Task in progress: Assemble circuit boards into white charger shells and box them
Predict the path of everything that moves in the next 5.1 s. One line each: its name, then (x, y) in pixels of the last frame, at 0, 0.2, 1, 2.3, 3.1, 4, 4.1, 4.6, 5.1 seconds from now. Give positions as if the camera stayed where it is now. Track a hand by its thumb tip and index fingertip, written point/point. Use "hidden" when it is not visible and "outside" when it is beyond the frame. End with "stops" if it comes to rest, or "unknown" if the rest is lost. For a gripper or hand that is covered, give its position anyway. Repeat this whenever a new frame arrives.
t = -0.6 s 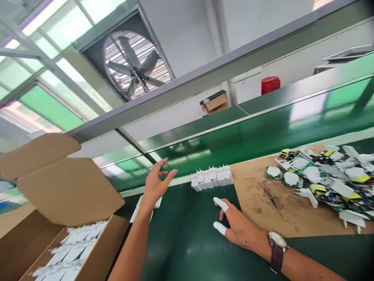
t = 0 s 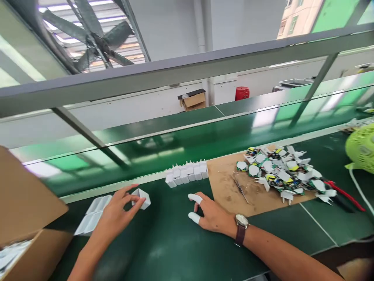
white charger shell: (141, 198) (181, 202) (181, 201) (181, 198) (182, 199) (185, 201) stops
circuit board with plug cap: hidden hidden (225, 184) (196, 194) (191, 196) (192, 198) (192, 200) (182, 201) (184, 202)
left hand: (145, 199)/(141, 203) (181, 205)/(176, 209) (180, 208)/(180, 210) (184, 207)/(178, 185) (185, 205)/(182, 186) (188, 208)/(184, 187) (190, 211)/(186, 187) (179, 202)/(178, 183) (184, 206)/(172, 182)
right hand: (193, 216)/(187, 198) (200, 204)/(195, 193) (218, 172)/(212, 171) (203, 201)/(194, 183) (203, 204)/(190, 187) (200, 207)/(188, 192) (196, 210)/(188, 192) (192, 209)/(183, 199) (196, 204)/(185, 198)

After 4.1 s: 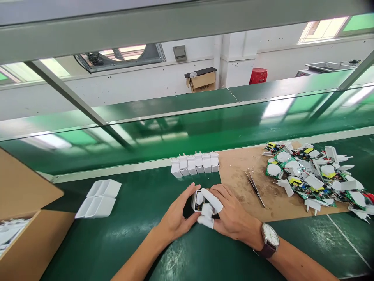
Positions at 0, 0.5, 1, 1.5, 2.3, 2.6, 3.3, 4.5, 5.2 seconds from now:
white charger shell: (198, 201) (194, 199) (196, 200) (198, 198) (197, 199) (198, 202) (202, 194) (203, 206) (165, 181)
circuit board with plug cap: (202, 201) (189, 199) (192, 200) (192, 201) (192, 201) hidden hidden hidden hidden
left hand: (197, 210)/(194, 184) (186, 200)/(185, 177) (192, 206)/(178, 176) (193, 205)/(181, 180) (193, 203)/(180, 179) (202, 217)/(182, 185) (194, 207)/(185, 181) (202, 213)/(210, 207) (167, 190)/(164, 182)
right hand: (206, 213)/(198, 192) (201, 208)/(191, 197) (204, 204)/(193, 196) (204, 205)/(195, 197) (203, 207)/(195, 197) (201, 195)/(196, 197) (203, 200)/(202, 188) (201, 220)/(200, 183) (204, 219)/(200, 186)

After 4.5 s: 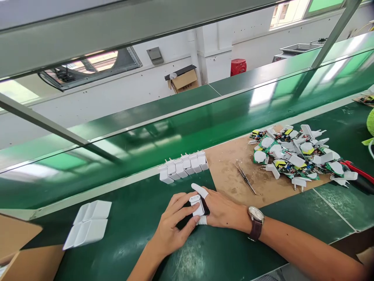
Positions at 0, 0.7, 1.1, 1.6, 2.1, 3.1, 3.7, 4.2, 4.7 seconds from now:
white charger shell: (197, 206) (154, 190) (157, 177) stops
white charger shell: (72, 237) (72, 237) (72, 237) (78, 237) (180, 204) (176, 206) (175, 204) stops
circuit board with plug cap: hidden hidden hidden hidden hidden (202, 201) (192, 198) (192, 199) (185, 201)
left hand: (194, 214)/(200, 207) (156, 199)/(152, 192) (159, 185)/(158, 176) (88, 231)/(84, 236) (185, 210)/(180, 209) (184, 215)/(182, 200) (181, 211)/(179, 195) (176, 212)/(168, 186) (182, 208)/(170, 188)
right hand: (197, 221)/(190, 185) (200, 219)/(190, 188) (203, 212)/(189, 189) (202, 212)/(185, 197) (220, 192)/(215, 179) (203, 189)/(198, 187) (203, 207)/(190, 189) (206, 199)/(189, 183) (202, 206)/(186, 193)

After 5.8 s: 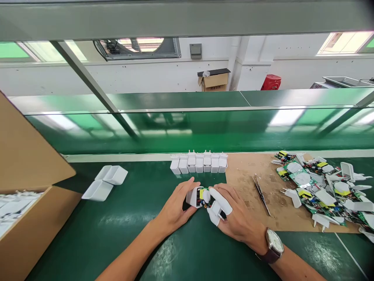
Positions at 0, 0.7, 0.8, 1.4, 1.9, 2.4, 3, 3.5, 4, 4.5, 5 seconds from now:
white charger shell: (193, 197) (200, 200) (200, 199) (204, 198) (204, 197) (205, 199) (204, 198) (203, 197) (205, 202) (208, 203) (206, 206)
circuit board with plug cap: (204, 197) (199, 201) (195, 199) (199, 196) (201, 199) (203, 198) (202, 197) (203, 199) (204, 200) (206, 201) hidden
left hand: (195, 203)/(194, 180) (195, 204)/(196, 178) (195, 204)/(195, 178) (198, 209)/(188, 176) (205, 226)/(189, 178) (196, 202)/(191, 181) (197, 205)/(199, 185) (205, 214)/(193, 179) (205, 216)/(193, 188) (201, 210)/(204, 199) (207, 214)/(209, 208)
right hand: (215, 207)/(208, 187) (209, 207)/(200, 196) (208, 207)/(200, 194) (212, 204)/(200, 196) (214, 206)/(203, 198) (212, 206)/(203, 200) (211, 207)/(203, 196) (210, 205)/(202, 196) (208, 198)/(200, 199) (205, 214)/(210, 186) (203, 220)/(205, 185)

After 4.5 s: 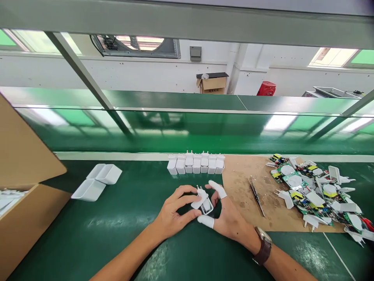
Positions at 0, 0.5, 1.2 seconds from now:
left hand: (198, 211)/(201, 200) (204, 215)/(206, 209) (208, 218)/(207, 210)
right hand: (202, 215)/(207, 187) (199, 221)/(202, 186) (202, 224)/(201, 187)

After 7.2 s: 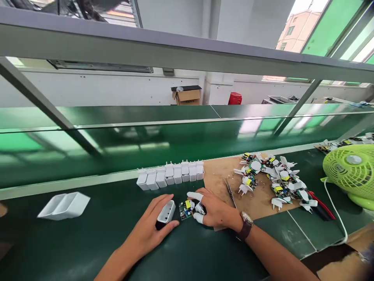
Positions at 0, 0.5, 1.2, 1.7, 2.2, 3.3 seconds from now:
white charger shell: (166, 213) (170, 212) (175, 212) stops
circuit board with plug cap: (188, 209) (189, 208) (191, 196) (188, 200) (184, 206) (186, 207)
right hand: (198, 216)/(186, 196) (195, 222)/(187, 200) (201, 204)/(194, 183) (200, 208)/(193, 189) (197, 213)/(182, 198) (198, 219)/(185, 202)

